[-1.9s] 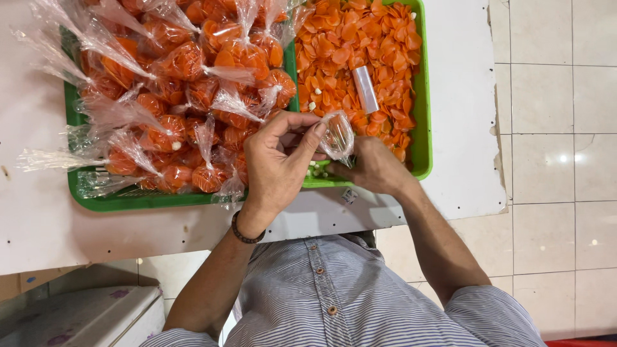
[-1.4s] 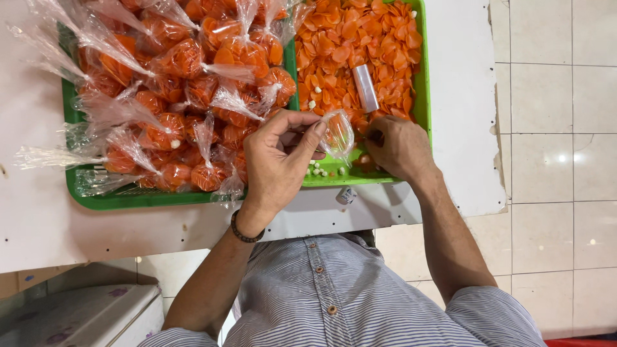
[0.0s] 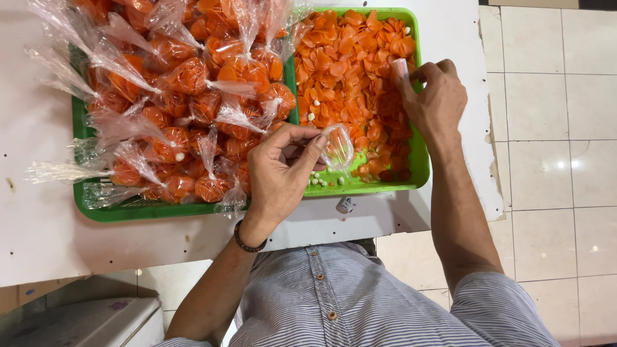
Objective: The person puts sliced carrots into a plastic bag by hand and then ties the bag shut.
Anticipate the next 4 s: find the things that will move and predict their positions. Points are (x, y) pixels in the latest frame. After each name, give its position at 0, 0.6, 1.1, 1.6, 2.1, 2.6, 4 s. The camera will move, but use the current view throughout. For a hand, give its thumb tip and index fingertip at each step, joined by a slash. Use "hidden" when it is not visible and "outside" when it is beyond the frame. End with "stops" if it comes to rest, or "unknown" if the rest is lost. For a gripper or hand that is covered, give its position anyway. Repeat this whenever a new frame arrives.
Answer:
clear plastic bag: (336, 148) (330, 152) (333, 148) (330, 146) (312, 132) (301, 129) (293, 124)
left hand: (323, 141)/(322, 139) (316, 144)/(316, 144) (318, 139)/(316, 135) (316, 138)/(315, 135) (293, 128)/(290, 122) (284, 126)/(282, 120) (274, 119)/(272, 116)
right hand: (394, 70)/(410, 80) (410, 28)/(408, 24) (345, 148)/(343, 141) (350, 156)/(350, 149) (361, 144)/(358, 144) (317, 113)/(320, 106) (319, 131)/(319, 127)

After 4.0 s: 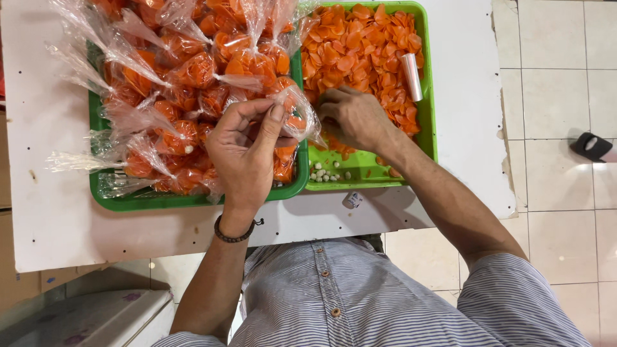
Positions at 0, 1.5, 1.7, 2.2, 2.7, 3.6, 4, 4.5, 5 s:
clear plastic bag: (297, 114) (290, 113) (291, 114) (295, 116) (299, 116) (300, 118) (299, 119) (305, 120) (310, 120)
left hand: (278, 109)/(277, 106) (271, 112)/(270, 107) (270, 111)/(269, 107) (278, 114)/(277, 110) (282, 111)/(280, 108) (286, 113)/(285, 110) (283, 114)/(281, 111) (287, 116)/(286, 112) (293, 115)/(291, 112)
right hand: (326, 125)/(326, 120) (306, 81)/(305, 75) (315, 75)/(311, 67) (311, 80)/(304, 75) (326, 167)/(322, 155) (340, 102)/(345, 92) (349, 130)/(352, 126) (381, 152)/(384, 153) (396, 166)/(407, 172)

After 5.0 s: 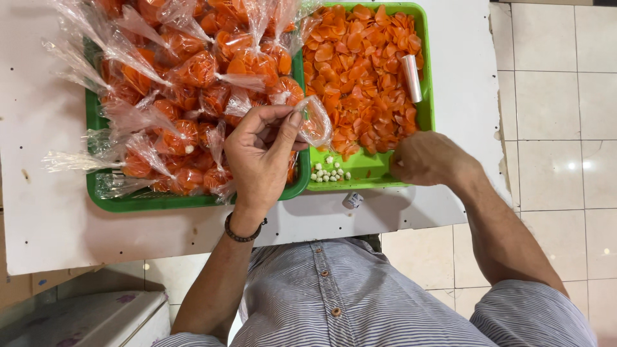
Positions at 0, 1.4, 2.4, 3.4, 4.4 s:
clear plastic bag: (314, 121) (314, 124) (341, 127) (358, 130) (380, 115)
left hand: (297, 117)/(294, 113) (297, 119)/(294, 115) (329, 126)/(329, 120) (337, 128)/(340, 123) (366, 110)/(368, 106)
right hand: (396, 167)/(406, 173) (334, 133)/(346, 126) (348, 143)/(338, 142) (352, 126)/(352, 93) (403, 105)/(407, 86)

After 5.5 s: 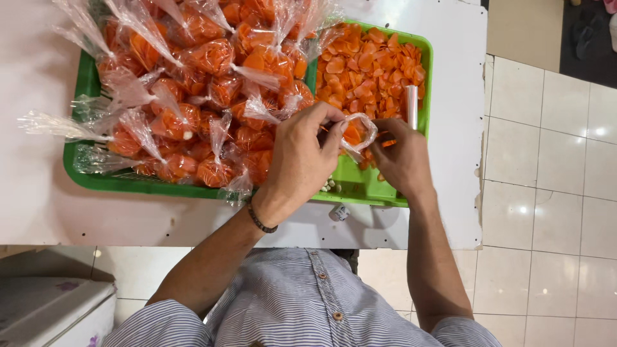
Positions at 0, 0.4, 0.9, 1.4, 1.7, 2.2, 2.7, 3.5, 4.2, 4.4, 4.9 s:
clear plastic bag: (357, 133) (338, 130) (348, 130) (357, 125) (359, 122) (360, 125) (361, 121) (355, 124) (361, 125) (361, 122) (348, 115)
handful of carrot slices: hidden hidden (388, 105) (371, 116) (361, 119) (360, 128) (358, 122) (353, 125) (359, 125) (361, 124) (348, 117)
left hand: (341, 125)/(343, 122) (322, 123)/(323, 122) (336, 123)/(335, 121) (344, 121)/(345, 118) (344, 116)/(349, 112) (351, 117)/(351, 114) (347, 109)/(351, 107) (342, 112)/(345, 109) (346, 113)/(351, 112) (350, 111)/(352, 110) (335, 102)/(337, 99)
right hand: (372, 140)/(370, 125) (339, 145)/(340, 126) (385, 113)/(385, 101) (379, 116)/(373, 103) (374, 123)/(365, 109) (363, 130)/(371, 116) (387, 94)/(376, 98) (357, 132)/(362, 119) (374, 120)/(372, 108) (359, 127)/(367, 110) (371, 112)/(361, 114)

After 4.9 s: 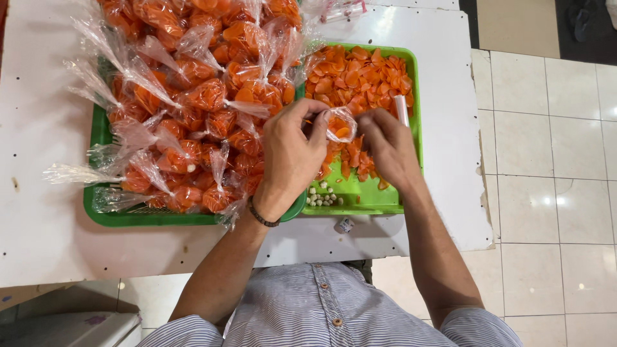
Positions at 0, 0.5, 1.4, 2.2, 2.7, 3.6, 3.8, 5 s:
clear plastic bag: (338, 125) (328, 143) (334, 141) (352, 134) (351, 134) (356, 133) (356, 144) (365, 133)
handful of carrot slices: (338, 127) (327, 145) (333, 143) (352, 135) (343, 142) (346, 140) (341, 152) (335, 150)
left hand: (324, 114)/(326, 110) (307, 129)/(313, 125) (315, 129)/(321, 126) (343, 128)/(344, 124) (337, 126)/(339, 122) (366, 147)/(371, 138) (360, 161)/(364, 155) (347, 162)/(354, 159)
right hand: (362, 119)/(353, 122) (325, 165)/(332, 148) (356, 154)/(354, 153) (366, 134)/(362, 141) (339, 157)/(353, 106) (376, 122)/(381, 99) (381, 134)/(384, 121) (412, 112)/(422, 78)

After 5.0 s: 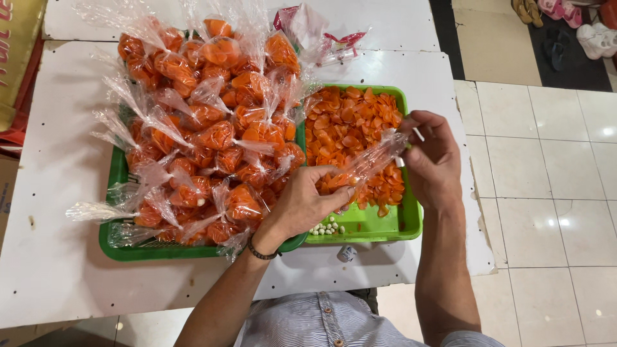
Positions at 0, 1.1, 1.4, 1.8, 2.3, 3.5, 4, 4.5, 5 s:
clear plastic bag: (364, 166) (356, 190) (371, 180) (373, 175) (360, 153) (357, 158) (360, 161) (367, 174) (361, 203)
handful of carrot slices: (338, 182) (355, 194) (355, 207) (354, 200) (360, 192) (357, 183) (360, 185) (355, 198) hidden
left hand: (349, 193)/(356, 190) (364, 208)/(366, 196) (371, 184)/(375, 204) (364, 174)/(374, 191) (347, 156)/(358, 161) (355, 161)/(364, 165) (357, 163)/(363, 169) (356, 176)/(362, 178) (359, 210)/(355, 203)
right hand: (406, 147)/(413, 116) (344, 168)/(349, 166) (380, 135)/(384, 139) (418, 122)/(413, 130) (348, 186)/(356, 171) (347, 188)/(381, 161) (348, 191)/(373, 167) (366, 189)/(381, 178) (366, 209)/(367, 208)

